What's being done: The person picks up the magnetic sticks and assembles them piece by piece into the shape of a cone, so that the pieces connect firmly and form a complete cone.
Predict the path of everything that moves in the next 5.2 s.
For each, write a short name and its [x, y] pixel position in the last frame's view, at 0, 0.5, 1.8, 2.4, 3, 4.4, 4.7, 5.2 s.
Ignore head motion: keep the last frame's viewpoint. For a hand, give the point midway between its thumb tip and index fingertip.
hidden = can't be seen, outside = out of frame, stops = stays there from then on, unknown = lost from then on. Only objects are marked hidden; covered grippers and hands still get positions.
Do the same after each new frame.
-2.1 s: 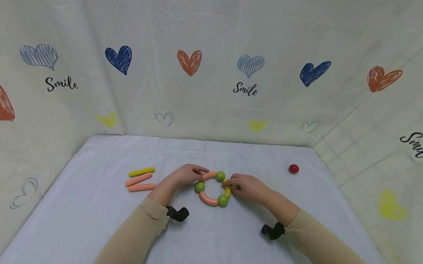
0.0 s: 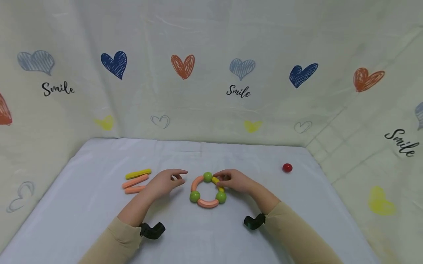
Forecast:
straight pink magnetic stick: [137, 190] hidden [143, 184] [165, 171] [201, 165] [209, 168] stops
left hand: [191, 178] [164, 177] [157, 183] [176, 170] [208, 161] [196, 166] [174, 171] [151, 176]

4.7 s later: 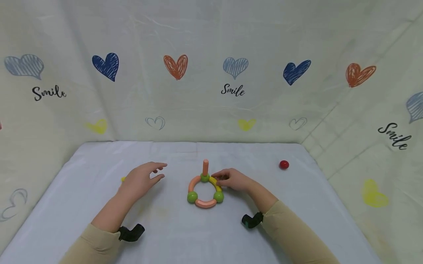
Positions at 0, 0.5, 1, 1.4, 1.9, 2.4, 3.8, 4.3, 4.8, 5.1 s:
straight pink magnetic stick: [132, 184] [132, 184] [134, 183] [136, 187] [138, 185] [145, 179] [195, 185] stops
left hand: [170, 172] [147, 178] [146, 182] [149, 184] [152, 184] [157, 178] [202, 183] [197, 183] [193, 197] [196, 199]

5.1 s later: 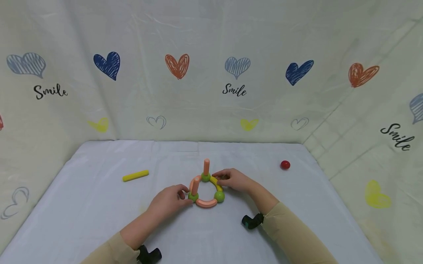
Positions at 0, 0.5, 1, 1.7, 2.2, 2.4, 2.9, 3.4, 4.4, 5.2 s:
ring of curved magnetic sticks and green balls: [206, 191] [203, 190] [199, 187] stops
straight pink magnetic stick: [196, 185] [191, 183] [189, 170] [190, 166] stops
straight yellow magnetic stick: [135, 176] [135, 176] [135, 176] [135, 176] [135, 176] [135, 176] [139, 174] [142, 173] [182, 181] [196, 185]
left hand: [197, 199] [194, 195] [190, 179] [184, 175] [154, 171] [147, 172] [147, 174] [150, 173] [188, 180] [202, 185]
right hand: [220, 181] [220, 184] [217, 192] stops

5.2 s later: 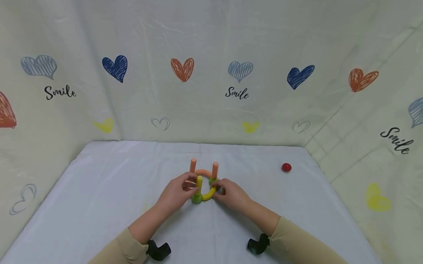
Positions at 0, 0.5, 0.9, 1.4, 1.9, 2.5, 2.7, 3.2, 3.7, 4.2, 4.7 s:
red magnetic ball: [286, 167] [286, 167] [286, 167] [286, 167] [286, 167] [286, 167] [286, 167] [285, 168] [285, 170] [277, 164] [247, 158]
left hand: [205, 185] [196, 184] [193, 185] stops
right hand: [217, 192] [217, 192] [217, 193] [219, 190] [230, 180] [281, 164] [291, 162] [293, 162] [290, 168] [282, 164] [252, 158]

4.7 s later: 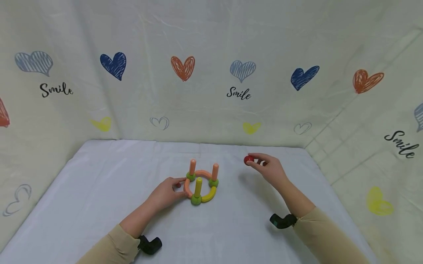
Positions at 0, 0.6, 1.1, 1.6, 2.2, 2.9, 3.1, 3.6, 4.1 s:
red magnetic ball: [249, 160] [217, 157] [217, 160] [217, 161] [216, 161] [205, 162] stops
left hand: [194, 188] [194, 188] [194, 188] [188, 178] [197, 166] [208, 171] [207, 170] [198, 173] [201, 183]
right hand: [253, 159] [222, 157] [221, 161] [220, 161] [219, 161] [208, 162] stops

